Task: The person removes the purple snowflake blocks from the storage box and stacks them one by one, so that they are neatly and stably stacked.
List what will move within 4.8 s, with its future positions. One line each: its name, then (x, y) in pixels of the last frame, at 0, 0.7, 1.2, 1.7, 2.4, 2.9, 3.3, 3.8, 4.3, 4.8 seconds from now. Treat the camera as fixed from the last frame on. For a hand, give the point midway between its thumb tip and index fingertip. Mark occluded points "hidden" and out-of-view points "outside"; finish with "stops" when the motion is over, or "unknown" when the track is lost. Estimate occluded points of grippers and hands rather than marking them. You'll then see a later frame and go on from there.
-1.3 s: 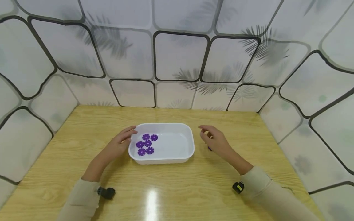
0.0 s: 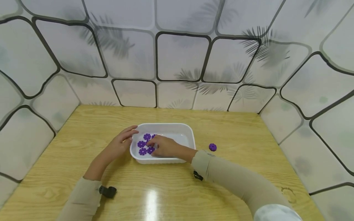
purple snowflake block: (150, 150) (153, 148) (153, 144) (154, 143) (155, 143) (155, 139) (160, 137) (167, 136) (180, 133) (205, 132)
right hand: (149, 151) (151, 150) (150, 146) (152, 145) (153, 144) (153, 140) (157, 139) (165, 137) (178, 134) (202, 132)

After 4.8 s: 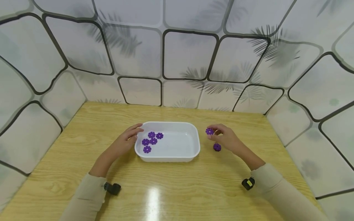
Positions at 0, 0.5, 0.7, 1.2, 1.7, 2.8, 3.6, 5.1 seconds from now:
purple snowflake block: (210, 131) (219, 144) (218, 144) (218, 146) (218, 146) hidden (217, 146) (217, 146)
right hand: (207, 132) (216, 144) (217, 144) (216, 146) (215, 146) (183, 133) (159, 139) (159, 141)

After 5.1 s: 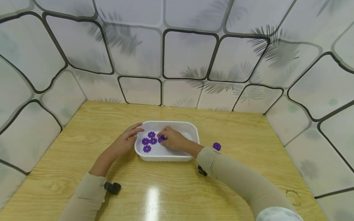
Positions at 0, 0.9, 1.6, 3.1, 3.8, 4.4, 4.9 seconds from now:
purple snowflake block: (161, 139) (161, 141) (161, 141) (179, 128) (212, 137) (218, 143) (218, 144)
right hand: (159, 140) (160, 142) (159, 142) (177, 130) (211, 137) (217, 142) (216, 145)

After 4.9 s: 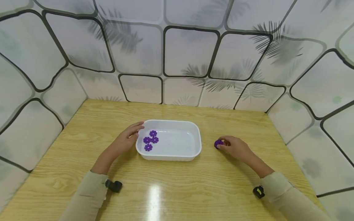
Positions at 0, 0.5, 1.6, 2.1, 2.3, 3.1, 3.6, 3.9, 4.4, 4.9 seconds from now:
right hand: (218, 143) (217, 143) (215, 136) (204, 132) (197, 129) (163, 136) (156, 138) (155, 140) stops

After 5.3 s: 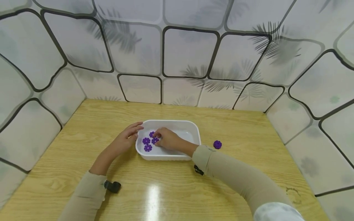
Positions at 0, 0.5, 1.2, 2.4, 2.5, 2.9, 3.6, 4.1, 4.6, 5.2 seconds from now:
purple snowflake block: (155, 141) (155, 141) (155, 141) (157, 133) (159, 132) (169, 131) (196, 129) (216, 135) (218, 141) (218, 143)
right hand: (154, 141) (154, 141) (154, 141) (155, 135) (157, 134) (167, 132) (195, 131) (213, 136) (217, 141) (218, 143)

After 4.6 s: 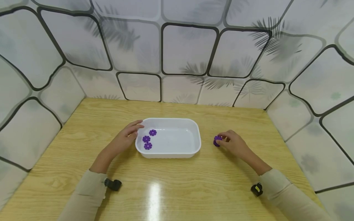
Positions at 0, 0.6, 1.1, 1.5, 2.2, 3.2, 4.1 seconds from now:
right hand: (217, 139) (217, 140) (215, 135) (193, 129) (156, 139) (146, 147) (147, 147)

